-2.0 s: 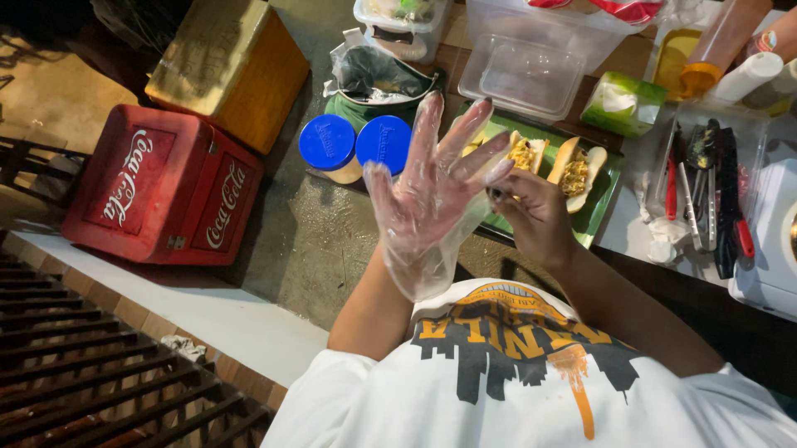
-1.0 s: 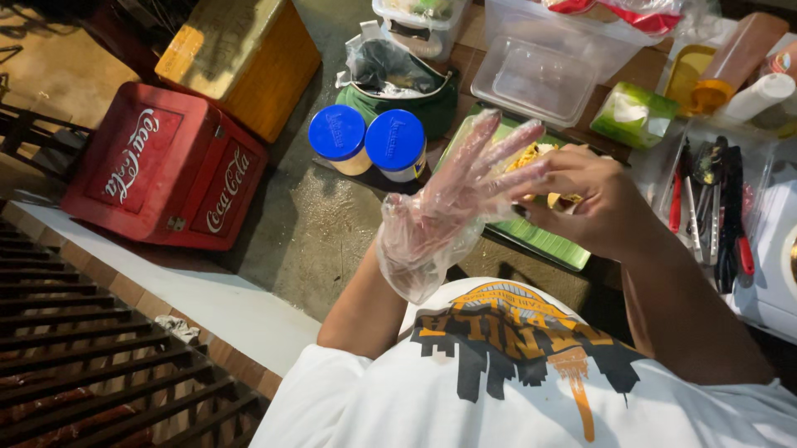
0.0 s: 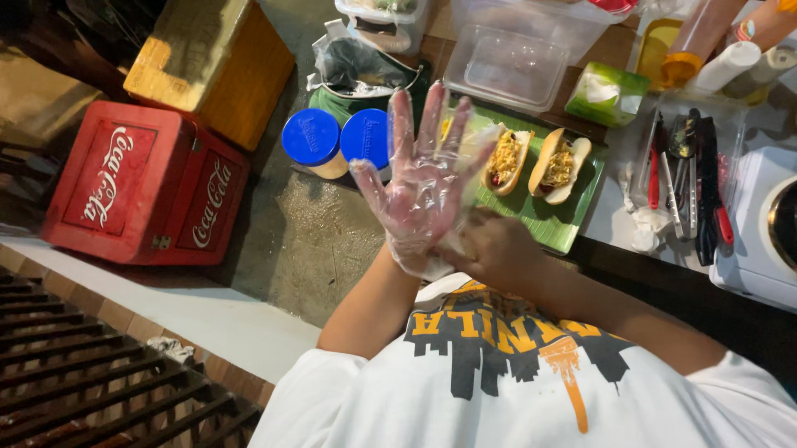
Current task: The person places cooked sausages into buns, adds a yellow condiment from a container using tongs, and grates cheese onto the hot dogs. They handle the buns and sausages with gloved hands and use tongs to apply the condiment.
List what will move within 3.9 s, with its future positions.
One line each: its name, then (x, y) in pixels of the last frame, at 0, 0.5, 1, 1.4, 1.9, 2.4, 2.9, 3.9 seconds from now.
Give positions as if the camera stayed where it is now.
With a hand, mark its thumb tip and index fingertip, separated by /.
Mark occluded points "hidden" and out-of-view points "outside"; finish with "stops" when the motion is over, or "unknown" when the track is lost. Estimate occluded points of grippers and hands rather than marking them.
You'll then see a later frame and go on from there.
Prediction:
yellow cheese block: hidden (457, 141) (457, 141) (457, 141) (457, 141) hidden hidden (485, 110)
left hand: (351, 163)/(400, 94) (322, 166)/(346, 94) (302, 178)/(323, 100) (247, 160)/(254, 185) (164, 138)/(199, 87) (444, 179)/(456, 152) (452, 155)/(463, 134) (488, 122)/(477, 105)
right hand: (447, 252)/(464, 244) (433, 265)/(428, 257) (415, 273)/(417, 267) (434, 247)/(431, 240) (411, 206)/(409, 196) (467, 228)/(468, 216) (624, 246)/(625, 234) (666, 186)/(683, 184)

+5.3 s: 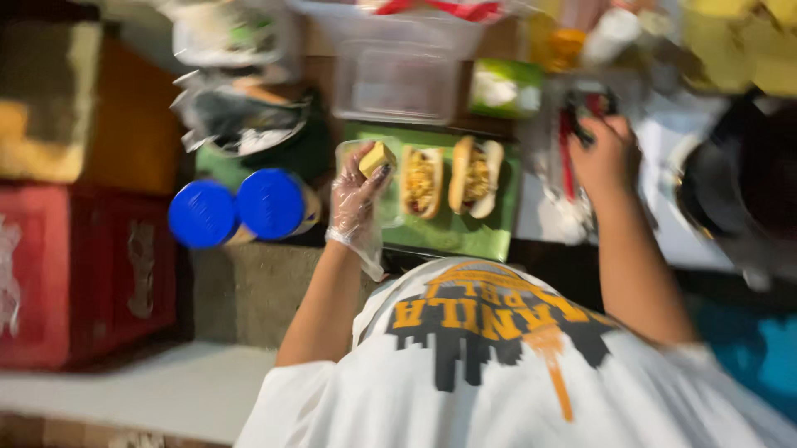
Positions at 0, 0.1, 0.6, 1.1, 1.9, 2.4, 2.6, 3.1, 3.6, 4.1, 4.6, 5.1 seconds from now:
yellow cheese block: (374, 158) (348, 160) (401, 175) (447, 187) stops
left hand: (384, 169)/(373, 141) (363, 177)/(345, 142) (406, 187)/(388, 158) (368, 149)/(434, 111) (431, 186)/(498, 183) (454, 199)/(516, 197) (428, 220)/(485, 208) (496, 215)/(523, 210) (538, 214)/(543, 200) (556, 271)/(572, 230) (555, 279)/(563, 269) (588, 304)/(603, 284)
right hand: (577, 139)/(588, 127) (563, 158)/(569, 141) (477, 195)/(471, 177) (482, 178)/(487, 179) (590, 105)/(580, 115) (521, 179)/(538, 179) (574, 123)/(573, 128) (627, 149)/(630, 127) (601, 204)/(586, 186) (624, 203)/(584, 162) (536, 212)/(585, 174) (608, 217)/(647, 145)

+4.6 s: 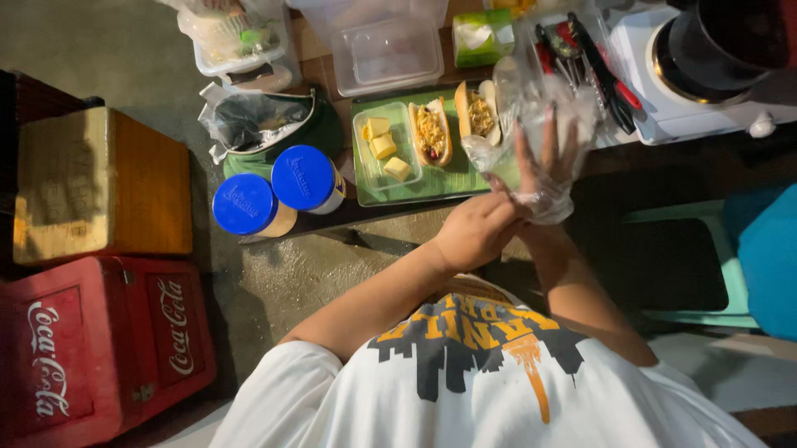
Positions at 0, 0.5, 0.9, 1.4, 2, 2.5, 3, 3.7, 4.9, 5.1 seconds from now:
yellow cheese block: (397, 168) (397, 168) (397, 168) (397, 168) (397, 168) (397, 168) (397, 168) (397, 168) (496, 137) (495, 127)
flat metal cheese grater: hidden hidden hidden hidden hidden hidden outside (420, 109) (460, 142) (477, 137)
steel tongs with black tips: (534, 115) (534, 115) (534, 115) (534, 115) (637, 14) (616, 17) (578, 55) (525, 80) stops
left hand: (522, 227)/(526, 215) (557, 240)/(565, 217) (600, 223)/(618, 205) (608, 109)/(606, 94) (592, 95)/(580, 91) (582, 94)/(573, 94) (603, 129)/(580, 116) (436, 193)/(438, 181) (454, 210)/(447, 191) (481, 199)/(470, 172)
right hand: (487, 169)/(519, 119) (546, 151)/(562, 74) (745, 113)/(705, 51) (675, 67)/(668, 66) (616, 76)/(616, 73) (590, 71)/(597, 54) (711, 57)/(690, 33) (446, 183)/(428, 167) (499, 133)/(495, 119) (492, 125)/(497, 107)

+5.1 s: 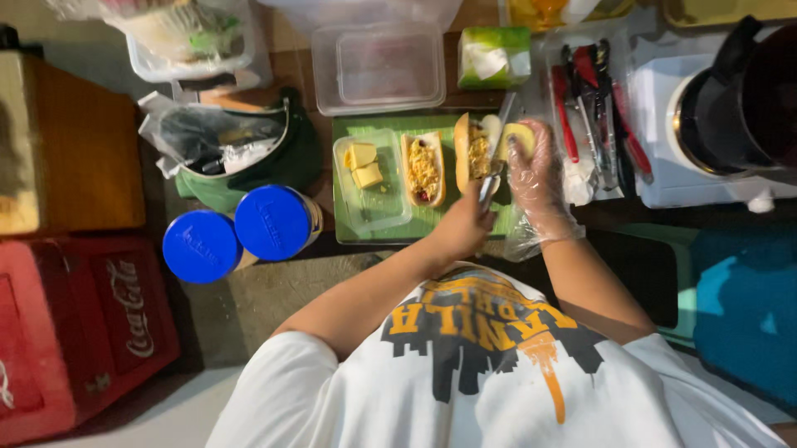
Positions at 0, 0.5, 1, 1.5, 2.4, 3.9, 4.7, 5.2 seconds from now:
yellow cheese block: (517, 139) (540, 133) (537, 99) (524, 101) (521, 83) (526, 92) (520, 123) (515, 98)
flat metal cheese grater: (497, 147) (504, 131) (500, 123) (488, 119) (487, 118) (497, 110) (489, 125) (488, 131)
left hand: (491, 213)/(483, 182) (495, 213)/(484, 189) (501, 204)/(489, 187) (497, 187)/(486, 173) (503, 186)/(491, 171) (514, 178)/(505, 155) (520, 180)/(520, 175) (519, 182)/(516, 176)
right hand: (516, 139)/(525, 121) (520, 130)/(527, 122) (515, 94)/(521, 92) (501, 101)/(506, 100) (497, 88)/(503, 88) (503, 87)/(510, 88) (491, 121)/(500, 122) (488, 101)/(493, 100)

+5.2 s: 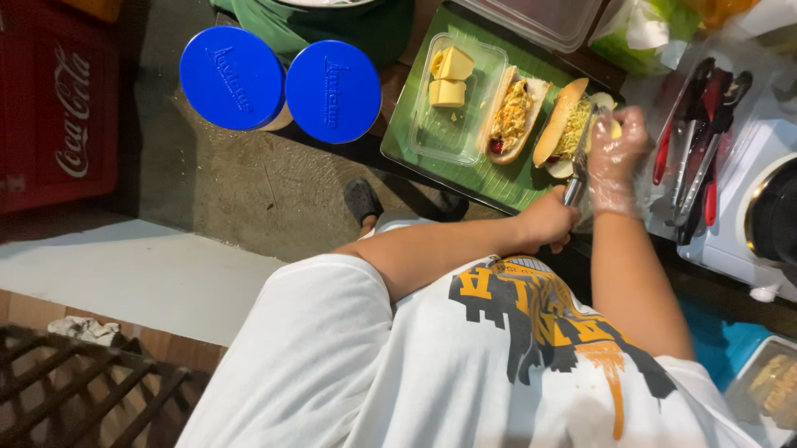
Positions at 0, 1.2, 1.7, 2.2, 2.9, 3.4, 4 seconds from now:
yellow cheese block: (608, 129) (614, 125) (622, 120) (624, 143) (624, 145) (628, 165) (640, 146)
flat metal cheese grater: (583, 149) (586, 158) (591, 154) (596, 157) (596, 165) (602, 175) (599, 160)
left hand: (578, 215)/(579, 207) (581, 214)/(583, 207) (584, 214)/(590, 203) (586, 220)/(590, 208) (590, 225)/(591, 215) (595, 229)/(595, 221) (588, 228)/(590, 218)
right hand: (602, 120)/(608, 123) (605, 110)/(612, 121) (619, 104)/(621, 114) (620, 134)/(621, 137) (626, 124)/(623, 133) (631, 144)/(629, 153) (646, 130)/(644, 139)

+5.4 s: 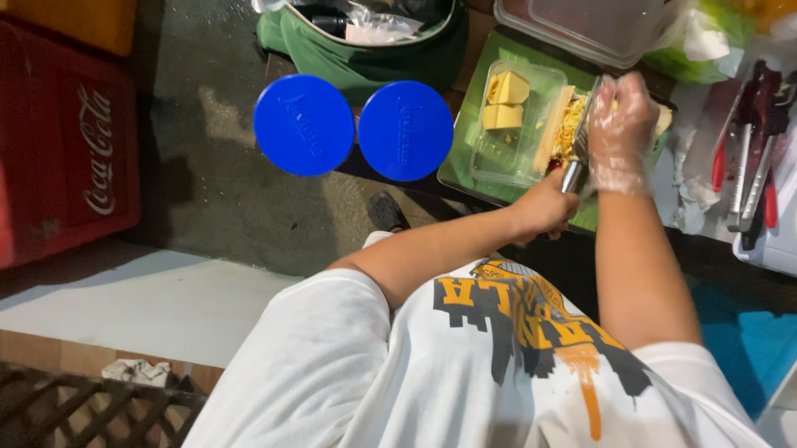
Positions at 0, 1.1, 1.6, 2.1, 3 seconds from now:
flat metal cheese grater: (584, 131) (583, 140) (578, 140) (580, 152) (586, 150)
left hand: (575, 203)/(579, 187) (578, 208)/(582, 185) (576, 209)/(583, 196) (577, 224)/(578, 208) (584, 216)/(585, 200)
right hand: (602, 92)/(610, 101) (611, 89)/(613, 103) (592, 135)/(591, 146) (607, 104)/(608, 113) (612, 98)/(612, 111)

